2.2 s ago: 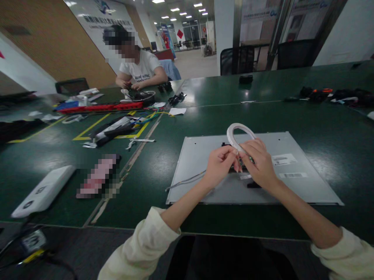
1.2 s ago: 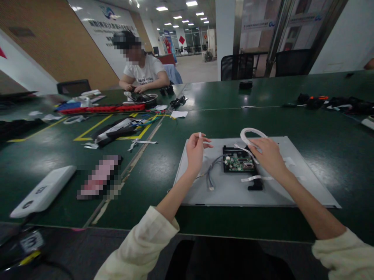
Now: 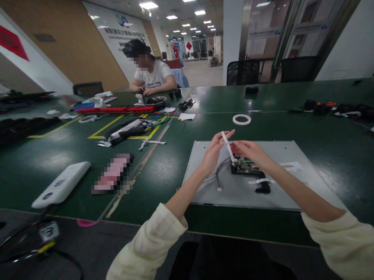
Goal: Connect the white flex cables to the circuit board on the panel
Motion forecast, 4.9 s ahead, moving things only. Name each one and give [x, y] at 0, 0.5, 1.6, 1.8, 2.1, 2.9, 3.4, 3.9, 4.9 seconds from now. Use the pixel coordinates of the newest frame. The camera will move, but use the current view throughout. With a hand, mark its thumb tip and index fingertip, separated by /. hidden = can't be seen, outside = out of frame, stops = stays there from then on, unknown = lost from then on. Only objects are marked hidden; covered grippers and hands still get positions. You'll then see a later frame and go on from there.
white tape strip: [228, 147] [236, 149] [237, 160] [237, 159] [237, 158] [238, 159] [228, 148] stops
left hand: [225, 142]/[229, 134] [215, 137]/[213, 128] [229, 147]/[233, 146] [228, 148]/[232, 140] [223, 142]/[219, 129] [234, 147]/[235, 149] [228, 143]/[228, 141] [223, 140]/[225, 140] [226, 142]/[229, 146]
right hand: [234, 142]/[229, 146] [238, 151]/[236, 157] [234, 161]/[230, 162] [235, 161]/[229, 160] [235, 160]/[229, 159] [233, 162]/[228, 156] [233, 159]/[228, 168] [235, 159]/[234, 171] [241, 162]/[236, 162]

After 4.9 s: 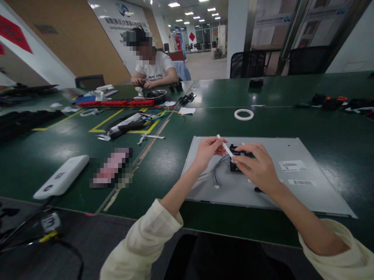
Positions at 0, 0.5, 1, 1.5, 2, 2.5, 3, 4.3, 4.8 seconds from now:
white tape strip: [226, 147] [239, 149] [236, 155] [233, 159] [226, 156] [238, 144] [225, 153] [219, 163] [219, 163]
left hand: [225, 139]/[228, 143] [214, 135]/[216, 136] [237, 159]/[233, 157] [236, 170]/[223, 162] [222, 153]/[218, 152] [220, 173]/[224, 156] [211, 169]/[218, 156] [211, 169]/[221, 156] [215, 170]/[220, 152]
right hand: [240, 161]/[234, 161] [245, 155]/[240, 154] [242, 158]/[239, 157] [243, 157]/[239, 156] [236, 165]/[231, 165] [245, 151]/[239, 149] [231, 161]/[223, 156] [220, 180]/[214, 175] [215, 189]/[214, 180]

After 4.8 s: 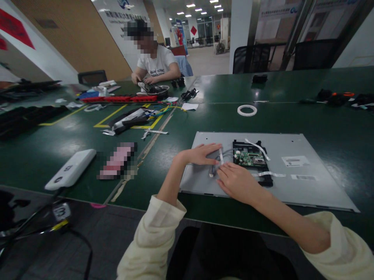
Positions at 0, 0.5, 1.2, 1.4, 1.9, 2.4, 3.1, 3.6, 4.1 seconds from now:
large grey metal panel: [264, 169] [264, 169] [264, 169] [268, 168] [263, 166] [263, 166] [268, 168] [279, 163] [314, 155]
circuit board on black bracket with wires: [250, 158] [250, 158] [250, 158] [254, 156] [253, 157] [253, 157] [254, 157] [263, 150] [309, 146]
white tape strip: [221, 157] [221, 160] [222, 159] [225, 156] [225, 157] [225, 157] [225, 157] [236, 147] [281, 133]
white tape strip: [259, 148] [259, 148] [259, 148] [263, 147] [262, 146] [262, 146] [264, 147] [275, 143] [328, 145]
left hand: [217, 164]/[222, 147] [213, 141]/[215, 131] [204, 134]/[207, 130] [203, 134]/[206, 130] [205, 135]/[208, 133] [203, 136]/[207, 133] [205, 137]/[209, 134] stops
right hand: [218, 181]/[217, 173] [237, 204]/[222, 179] [281, 204]/[267, 176] [285, 206]/[272, 176] [252, 123]/[251, 121] [239, 119]/[239, 114] [251, 199]/[236, 187] [253, 183]/[244, 171] [282, 162]/[279, 151]

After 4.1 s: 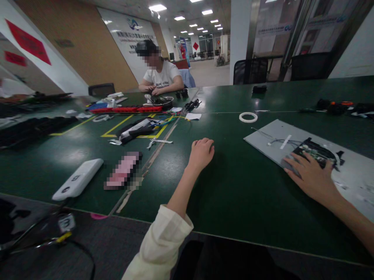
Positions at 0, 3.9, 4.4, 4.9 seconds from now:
large grey metal panel: [320, 163] [349, 149] stops
circuit board on black bracket with wires: [314, 154] hidden [351, 139] [293, 154]
white tape strip: [286, 142] hidden [301, 114] [247, 162]
white tape strip: [334, 153] hidden hidden [333, 192]
left hand: [213, 147]/[215, 143] [218, 153]/[220, 152] unknown

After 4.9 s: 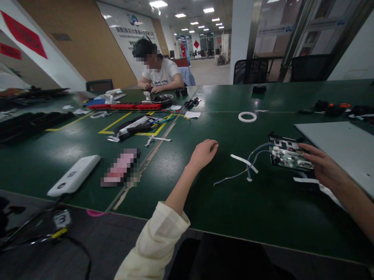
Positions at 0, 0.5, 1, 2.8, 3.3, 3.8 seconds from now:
circuit board on black bracket with wires: [290, 154] [276, 160] [254, 175] [247, 174] [243, 178] [250, 176]
white tape strip: [245, 162] [236, 165] [216, 189] stops
white tape strip: [327, 192] [313, 188] hidden hidden [206, 151] [204, 160]
left hand: [218, 145]/[219, 145] [219, 141]/[223, 142] [235, 158]/[242, 160] [233, 164]/[236, 162] [231, 164]/[233, 161] [225, 164]/[223, 165]
right hand: [302, 155]/[299, 146] [290, 159]/[285, 150] [269, 171]/[261, 161] unknown

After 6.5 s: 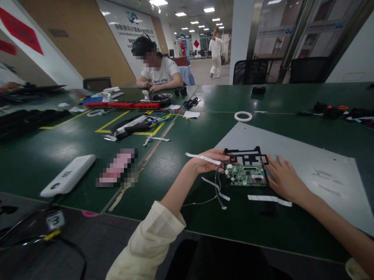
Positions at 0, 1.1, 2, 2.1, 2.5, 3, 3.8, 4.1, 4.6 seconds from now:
large grey metal panel: [289, 167] [299, 173] stops
circuit board on black bracket with wires: [245, 172] hidden [225, 142] stops
white tape strip: [216, 187] [214, 190] [211, 190] [210, 191] [211, 196] [217, 191] [234, 196] [231, 196] hidden
white tape strip: [203, 158] hidden [184, 150] stops
right hand: [265, 175]/[263, 161] [221, 193]/[217, 184] [214, 201]/[211, 191] [214, 199]/[211, 194] [215, 201]/[215, 199] [215, 194]/[213, 193] [219, 188]/[217, 190] [234, 199]/[233, 203] [354, 172]/[360, 169]

